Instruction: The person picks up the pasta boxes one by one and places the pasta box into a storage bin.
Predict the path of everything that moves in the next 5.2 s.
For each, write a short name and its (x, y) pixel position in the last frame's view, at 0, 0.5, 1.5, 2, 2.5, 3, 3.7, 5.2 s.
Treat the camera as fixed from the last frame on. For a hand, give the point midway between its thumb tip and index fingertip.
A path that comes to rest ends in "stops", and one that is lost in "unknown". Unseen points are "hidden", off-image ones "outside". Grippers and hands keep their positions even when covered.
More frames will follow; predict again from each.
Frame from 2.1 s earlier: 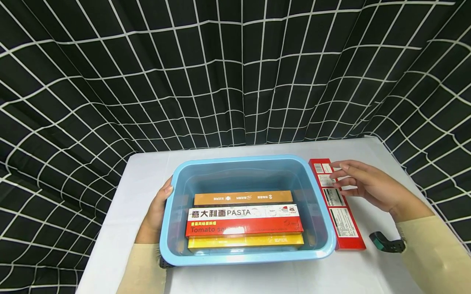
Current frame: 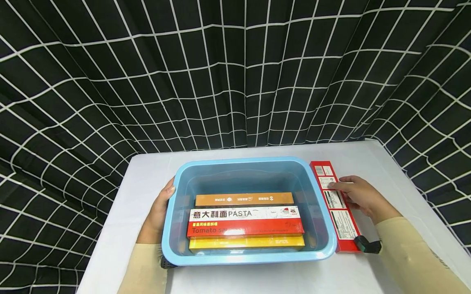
red pasta box: (337, 204) (337, 203) (336, 203) (337, 203) (337, 201) (338, 202) (337, 198) (337, 192)
right hand: (341, 183) (337, 186) (338, 187) (339, 186) (340, 184) (342, 184) (341, 180) (340, 171)

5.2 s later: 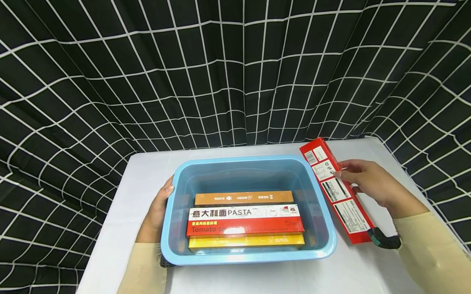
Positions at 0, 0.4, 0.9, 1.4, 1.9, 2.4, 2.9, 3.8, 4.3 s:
red pasta box: (337, 190) (341, 186) (340, 181) (339, 176) (337, 171) (334, 169) (327, 166) (311, 164) (303, 165)
right hand: (340, 170) (342, 166) (342, 161) (341, 156) (341, 150) (338, 149) (332, 147) (316, 146) (308, 149)

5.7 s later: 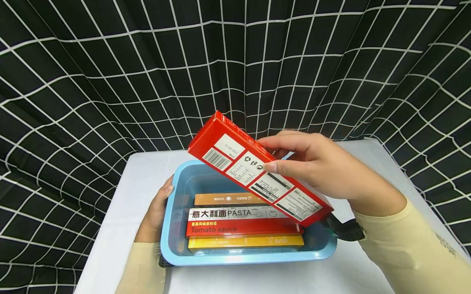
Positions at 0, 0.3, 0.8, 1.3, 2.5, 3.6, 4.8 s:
red pasta box: (261, 173) (250, 185) (238, 203) (239, 215) (242, 234) (243, 236) (246, 236)
right hand: (264, 158) (251, 169) (233, 187) (230, 202) (231, 227) (227, 219) (231, 194)

